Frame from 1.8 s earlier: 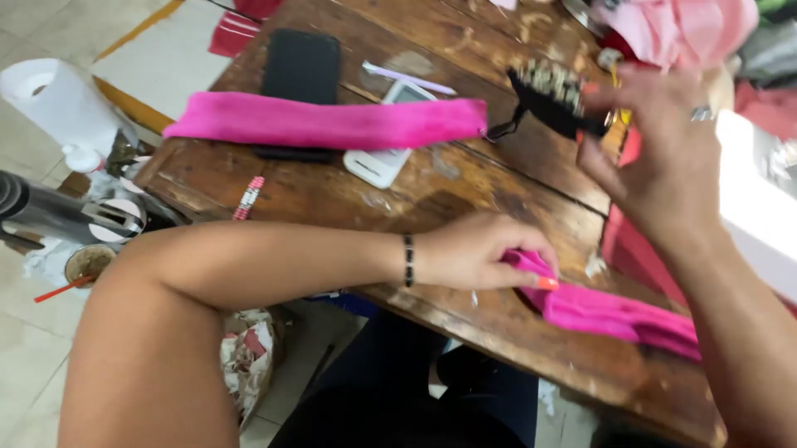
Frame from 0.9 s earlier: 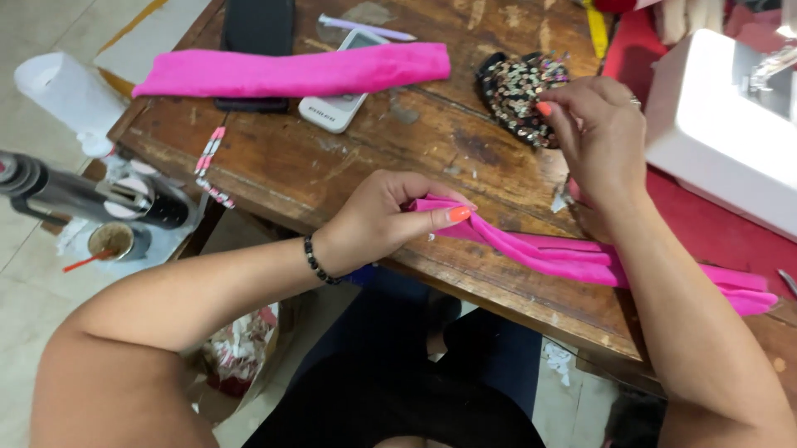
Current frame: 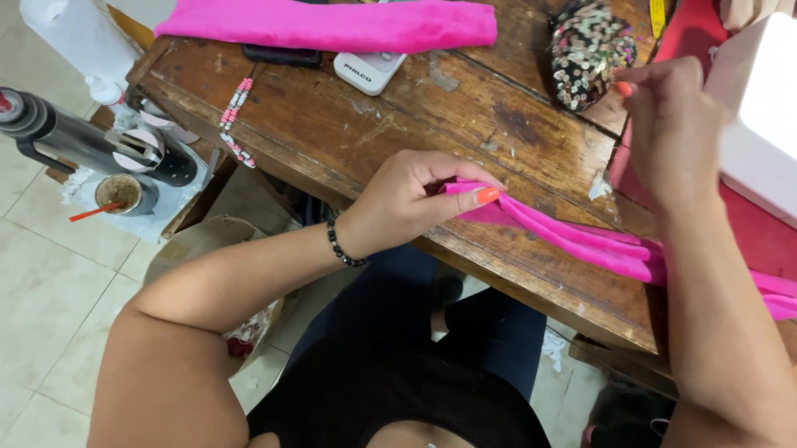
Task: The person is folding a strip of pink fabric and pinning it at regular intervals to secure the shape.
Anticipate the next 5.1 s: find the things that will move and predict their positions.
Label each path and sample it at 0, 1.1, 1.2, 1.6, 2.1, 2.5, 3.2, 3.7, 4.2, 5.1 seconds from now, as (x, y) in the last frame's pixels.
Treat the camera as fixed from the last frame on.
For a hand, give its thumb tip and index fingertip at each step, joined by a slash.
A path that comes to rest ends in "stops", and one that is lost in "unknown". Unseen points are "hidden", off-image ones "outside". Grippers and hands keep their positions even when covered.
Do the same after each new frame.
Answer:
pink fabric strip with folded edge: (616, 251) (571, 231) (572, 227) (586, 226) (597, 234) (603, 240) (568, 228) (538, 245) (534, 232) (538, 225)
sewing pin: (608, 83) (499, 228) (498, 228) (492, 231) (501, 245) (492, 256) (482, 191) hidden hidden hidden
left hand: (486, 194)/(503, 191) (464, 210)/(471, 190) (466, 219)/(474, 196) (470, 234)/(476, 220) (451, 222)/(483, 214) (457, 235)/(479, 224) (436, 170)/(460, 177) (383, 137)/(414, 89) (337, 119)/(365, 111) (687, 323)/(686, 326)
right hand: (632, 81)/(640, 73) (507, 241)/(514, 248) (504, 237)/(515, 236) (500, 231)/(505, 233) (511, 244)/(519, 247) (499, 253)/(505, 253) (702, 272)/(714, 279) (726, 337)/(727, 319) (709, 361)/(700, 358) (700, 373)/(711, 366)

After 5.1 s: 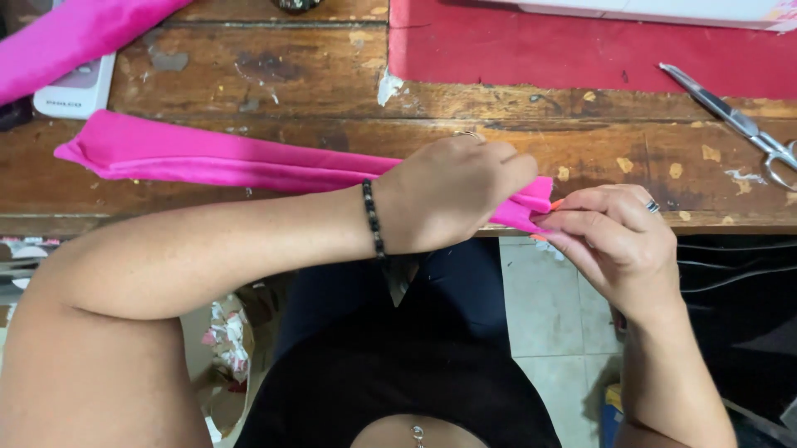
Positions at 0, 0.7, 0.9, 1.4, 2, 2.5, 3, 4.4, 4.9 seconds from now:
left hand: (507, 191)/(504, 196) (524, 180)/(523, 175) (539, 210)/(522, 188) (520, 173)/(537, 163) (516, 167)/(540, 161) (518, 182)/(530, 177) (515, 181)/(516, 180) (553, 203)/(523, 193) (535, 198)/(527, 204)
right hand: (543, 234)/(548, 222) (567, 174)/(568, 186) (568, 172)/(567, 187) (549, 216)/(564, 178) (556, 186)/(584, 166) (559, 190)/(575, 180) (567, 188)/(587, 179) (584, 180)/(575, 176) (594, 188)/(590, 182)

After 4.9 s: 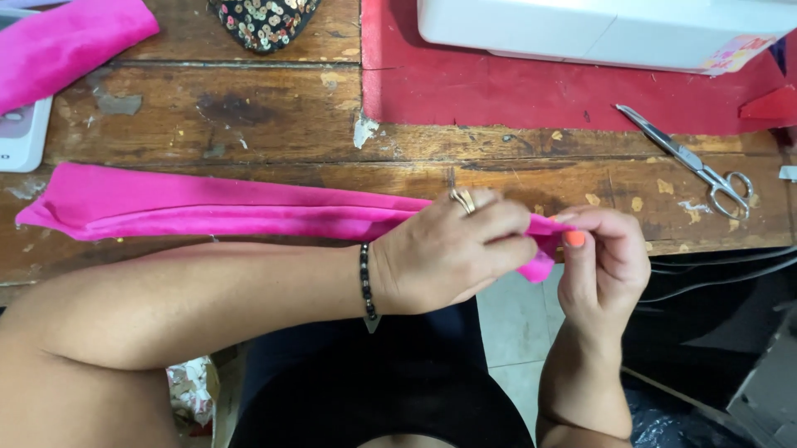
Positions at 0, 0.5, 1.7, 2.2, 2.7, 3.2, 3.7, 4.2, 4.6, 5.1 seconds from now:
left hand: (525, 245)/(518, 251) (527, 252)/(522, 239) (525, 238)/(543, 227) (531, 237)/(552, 231) (529, 221)/(542, 226) (529, 237)/(548, 228) (548, 264)/(554, 203) (525, 219)/(554, 211) (529, 225)/(544, 219) (529, 241)/(553, 239)
right hand: (577, 231)/(572, 224) (572, 256)/(555, 237) (555, 236)/(609, 241) (535, 240)/(557, 244) (558, 246)/(569, 244) (559, 231)/(577, 228) (566, 240)/(609, 242) (578, 231)/(623, 234) (599, 243)/(626, 227) (579, 241)/(566, 235)

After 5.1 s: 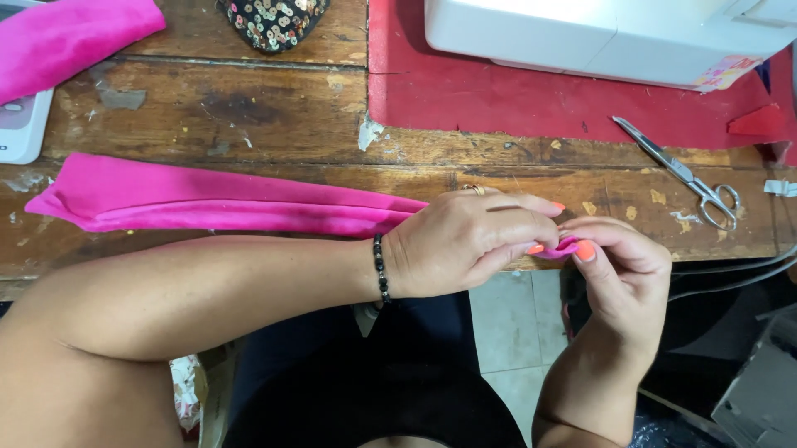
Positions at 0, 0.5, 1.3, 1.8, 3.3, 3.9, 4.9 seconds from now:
pink fabric strip with folded edge: (303, 208) (307, 201) (303, 201) (302, 200) (209, 161) (165, 171) (171, 164)
left hand: (532, 243)/(556, 242) (536, 244)/(553, 240) (544, 263)/(561, 196) (527, 218)/(540, 208) (359, 103)/(399, 77) (327, 86)/(358, 39) (351, 116)/(374, 50)
right hand: (579, 244)/(566, 238) (584, 235)/(570, 232) (555, 240)/(563, 225) (567, 221)/(573, 212) (415, 56)/(420, 47) (254, 10)/outside outside

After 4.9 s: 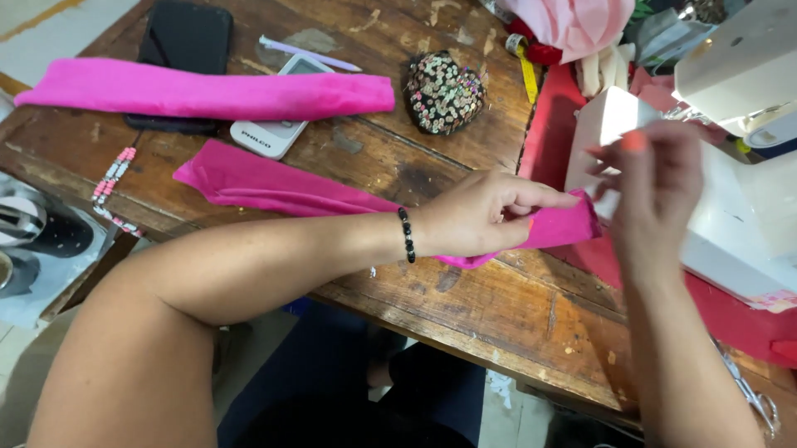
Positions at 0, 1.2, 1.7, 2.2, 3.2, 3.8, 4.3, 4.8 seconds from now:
pink fabric strip with folded edge: (380, 207) (379, 212) (378, 210) (382, 214) (427, 239) (424, 236) (436, 243) (438, 239)
sewing pin: (606, 149) (570, 232) (567, 244) hidden hidden hidden hidden hidden
left hand: (534, 230)/(578, 199) (536, 236)/(593, 216) (545, 248)/(584, 221) (545, 253)/(567, 229) (529, 307)/(555, 316) (524, 296)/(528, 297) (546, 302)/(543, 308) (539, 285)/(540, 289)
right hand: (632, 135)/(636, 140) (578, 237)/(585, 240) (576, 241)/(571, 247) (578, 255)/(563, 237) (595, 330)/(580, 305) (564, 317)/(564, 322) (555, 330)/(567, 315) (553, 333)/(570, 311)

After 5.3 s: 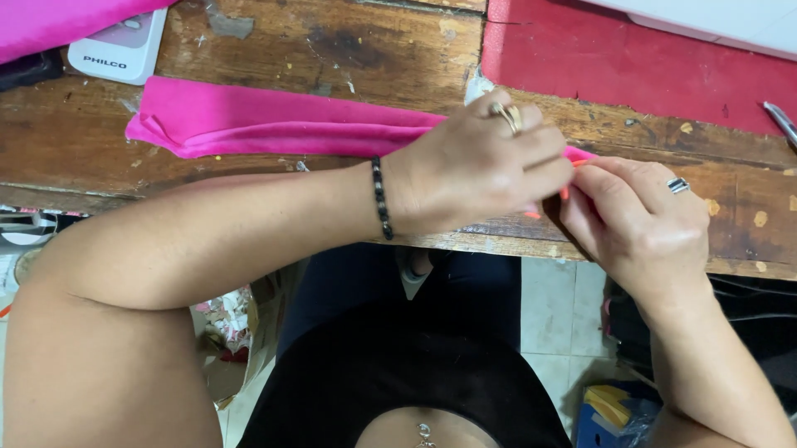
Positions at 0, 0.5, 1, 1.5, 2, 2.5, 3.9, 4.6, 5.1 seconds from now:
pink fabric strip with folded edge: (380, 131) (386, 132) (369, 129) (364, 123) (365, 121) (363, 124) (376, 125) (372, 157) (379, 163)
left hand: (556, 166)/(547, 171) (532, 182)/(520, 190) (520, 164)/(510, 179) (522, 175)/(519, 176) (508, 178)/(503, 171) (513, 186)/(520, 187) (500, 183)/(531, 192) (520, 240)/(505, 253) (502, 256)/(508, 250)
right hand: (562, 178)/(581, 175) (551, 216)/(566, 195) (536, 189)/(550, 179) (519, 211)/(560, 180) (536, 191)/(535, 186) (550, 183)/(552, 162) (565, 218)/(553, 200) (525, 252)/(551, 249) (527, 256)/(537, 238)

